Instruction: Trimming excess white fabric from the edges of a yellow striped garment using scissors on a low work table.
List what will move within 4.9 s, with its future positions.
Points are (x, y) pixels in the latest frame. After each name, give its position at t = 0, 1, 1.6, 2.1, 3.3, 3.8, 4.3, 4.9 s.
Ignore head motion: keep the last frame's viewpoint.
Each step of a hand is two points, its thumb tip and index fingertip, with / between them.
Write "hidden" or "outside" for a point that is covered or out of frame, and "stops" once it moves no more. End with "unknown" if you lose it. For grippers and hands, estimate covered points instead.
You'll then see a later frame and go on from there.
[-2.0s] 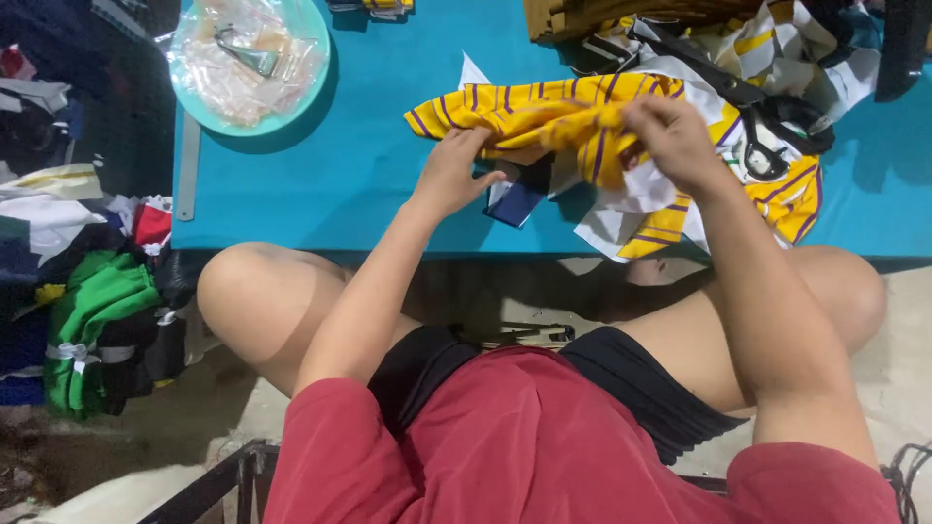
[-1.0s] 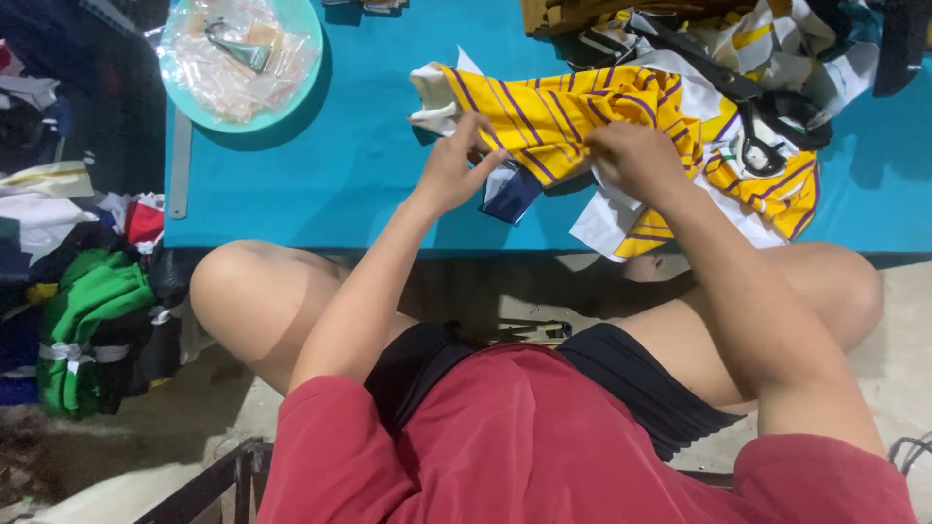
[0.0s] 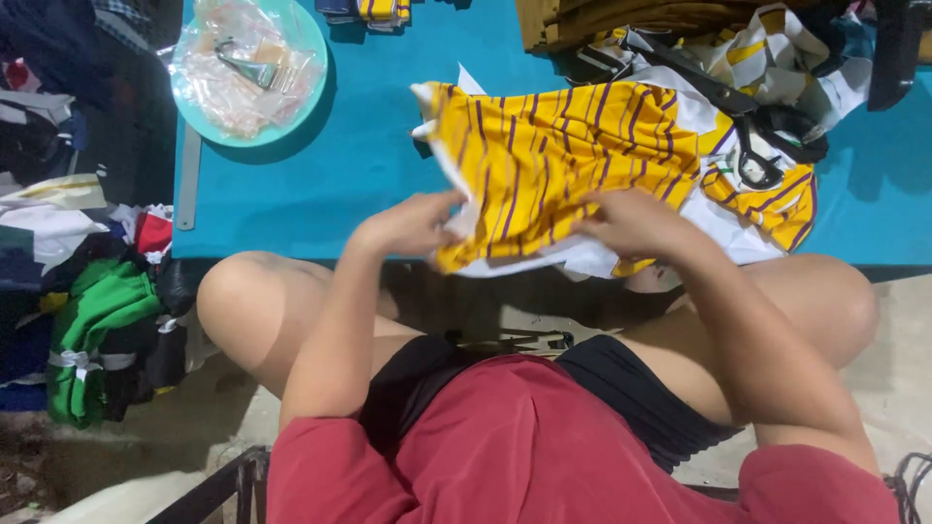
yellow striped garment with white edges: (546, 167) (571, 135) (570, 113) (565, 95) (578, 115) (576, 115) (568, 108) (579, 112)
large black scissors: (721, 99) (721, 99) (721, 99) (721, 99) (756, 123) (792, 135) (893, 131) (840, 111)
yellow fabric scrap strip: hidden hidden hidden hidden hidden (744, 154) (797, 168) hidden
left hand: (449, 240)/(461, 206) (486, 71)/(464, 11) (461, 165)/(462, 153) (450, 168)/(445, 166) (476, 210)/(488, 206) (472, 213)/(481, 213) (458, 207)/(482, 204) (450, 191)/(440, 168)
right hand: (581, 225)/(579, 211) (672, 98)/(723, 27) (642, 146)/(646, 124) (598, 197)/(608, 160) (740, 152)/(773, 115) (791, 155)/(836, 147) (899, 147)/(902, 155) (818, 153)/(830, 145)

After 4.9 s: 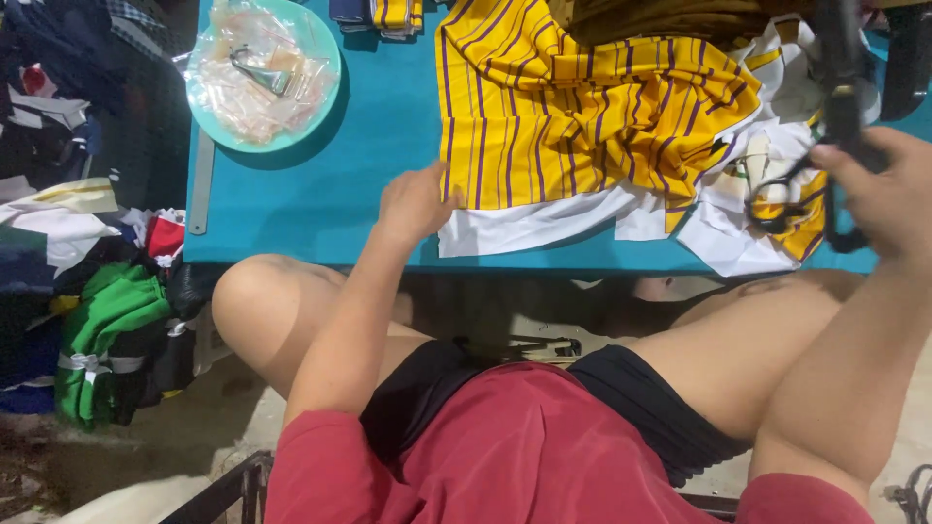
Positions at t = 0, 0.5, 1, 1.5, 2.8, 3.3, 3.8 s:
large black scissors: (842, 116) (530, 190) (479, 237) (469, 216) (514, 256) (608, 231) (631, 164)
left hand: (455, 198)/(445, 175) (549, 236)/(546, 223) (489, 175)/(519, 167) (493, 166)/(482, 170) (533, 185)/(533, 208) (339, 82)/(333, 73) (407, 122)/(390, 134)
right hand: (821, 158)/(832, 150) (560, 194)/(574, 193) (514, 273)/(527, 275) (548, 264)/(556, 256) (525, 346)/(516, 286) (593, 308)/(603, 265) (630, 223)/(657, 185)

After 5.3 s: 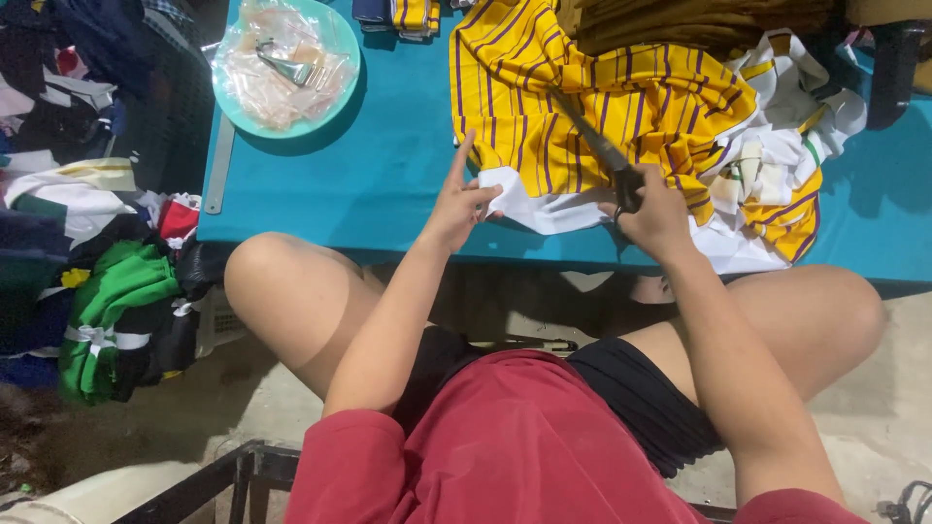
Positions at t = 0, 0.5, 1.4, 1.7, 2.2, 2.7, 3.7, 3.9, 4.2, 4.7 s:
large black scissors: (609, 157) (607, 144) (601, 152) (598, 152) (589, 132) (598, 134) (607, 127) (631, 119) (652, 110) (643, 115)
left hand: (500, 187)/(478, 136) (479, 158)/(494, 205) (129, 91)/(90, 96) (144, 37)/(118, 28) (102, 169)/(113, 169) (315, 197)/(290, 220) (488, 179)/(474, 177) (486, 155)/(476, 154) (496, 186)/(484, 134) (502, 186)/(519, 165)
right hand: (607, 208)/(634, 173) (621, 198)/(636, 163) (624, 203)/(635, 160) (621, 189)/(629, 153) (621, 191)/(629, 155) (623, 190)/(631, 154) (622, 183)/(636, 151) (631, 171)/(649, 141) (643, 166)/(669, 134) (643, 172)/(660, 145)

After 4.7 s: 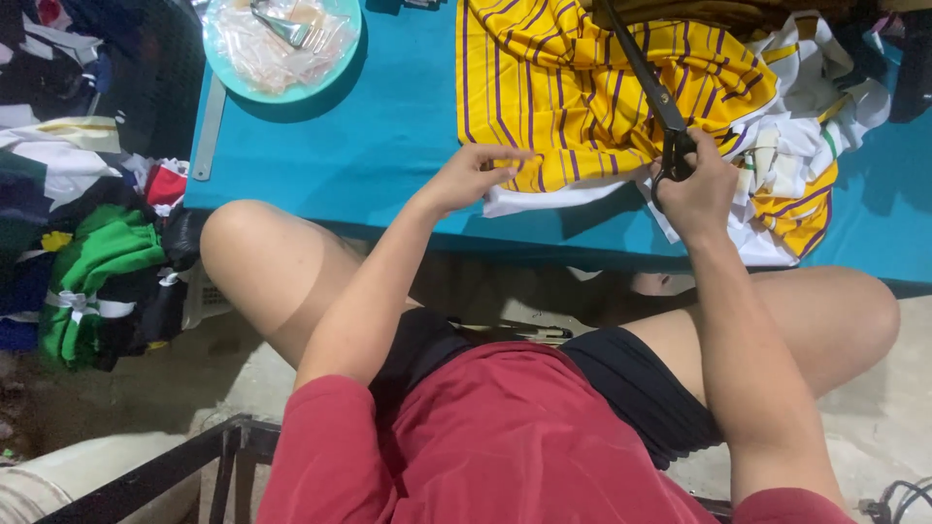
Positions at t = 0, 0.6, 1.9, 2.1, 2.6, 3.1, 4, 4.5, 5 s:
yellow striped garment with white edges: (600, 95) (604, 90) (599, 90) (601, 90) (597, 96) (613, 90) (619, 90) (622, 102) (617, 95)
large black scissors: (661, 102) (677, 99) (755, 97) (696, 106) (642, 115) (765, 126) (603, 208) (597, 222) (586, 232)
left hand: (509, 172)/(527, 151) (505, 177)/(518, 140) (504, 166)/(520, 156) (485, 156)/(515, 133) (507, 198)/(529, 176) (520, 192)/(537, 156) (521, 199)/(530, 177) (516, 215)/(530, 193) (518, 179)/(527, 146)
right hand: (657, 164)/(677, 135) (672, 160)/(699, 125) (706, 135)/(757, 114) (654, 164)/(703, 136) (651, 173)/(673, 142) (722, 151)/(745, 147) (628, 247)/(590, 217) (593, 274)/(576, 228) (607, 287)/(575, 246)

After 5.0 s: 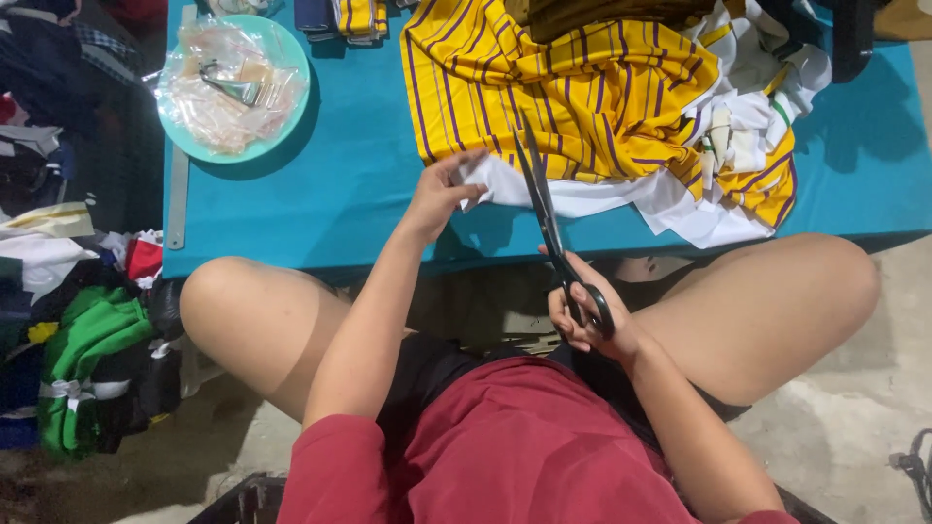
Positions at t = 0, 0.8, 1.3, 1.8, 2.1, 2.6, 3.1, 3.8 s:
large black scissors: (550, 233) (531, 265) (521, 251) (524, 250) (522, 250) (523, 259) stops
left hand: (481, 189)/(485, 156) (496, 191)/(478, 128) (508, 201)/(488, 130) (509, 209)/(491, 132) (508, 208)/(490, 132) (494, 174)/(491, 137) (488, 164)/(493, 136) (505, 207)/(494, 134)
right hand: (576, 283)/(543, 247) (562, 320)/(528, 283) (544, 317)/(523, 275) (542, 315)/(524, 272) (537, 319)/(528, 273) (531, 325)/(528, 276) (528, 331)/(525, 279) (538, 326)/(527, 274)

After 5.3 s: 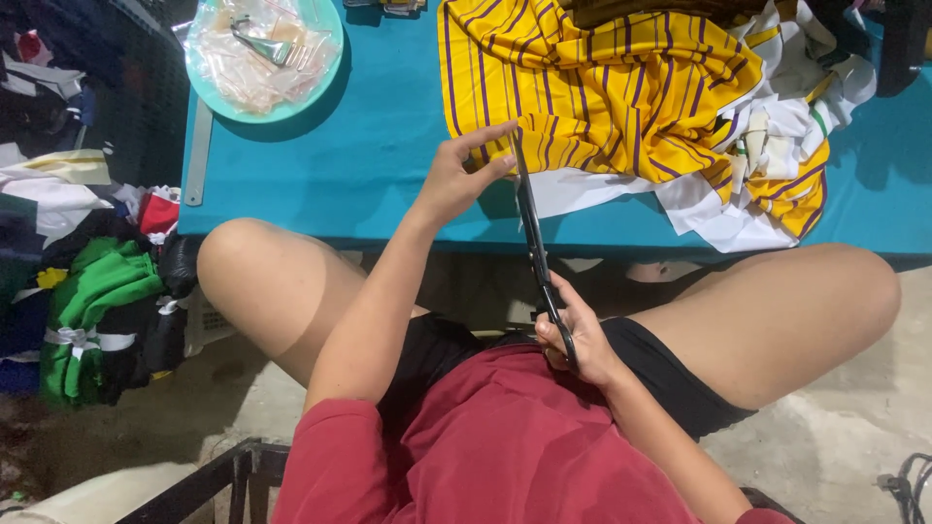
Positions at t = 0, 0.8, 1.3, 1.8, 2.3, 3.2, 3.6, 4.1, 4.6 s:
large black scissors: (536, 247) (539, 240) (538, 234) (537, 234) (540, 234) (603, 289) (706, 209) (591, 126) (674, 67)
left hand: (517, 171)/(516, 124) (523, 194)/(510, 110) (528, 201)/(512, 110) (524, 199)/(516, 111) (525, 201)/(519, 113) (468, 140)/(485, 122) (487, 166)/(503, 145) (485, 178)/(508, 159) (512, 197)/(536, 166)
right hand: (538, 323)/(541, 269) (550, 318)/(539, 260) (544, 312)/(537, 258) (537, 314)/(539, 259) (536, 314)/(541, 260) (612, 367)/(620, 295) (635, 268)/(705, 220) (605, 190)/(624, 132) (684, 137)/(716, 86)

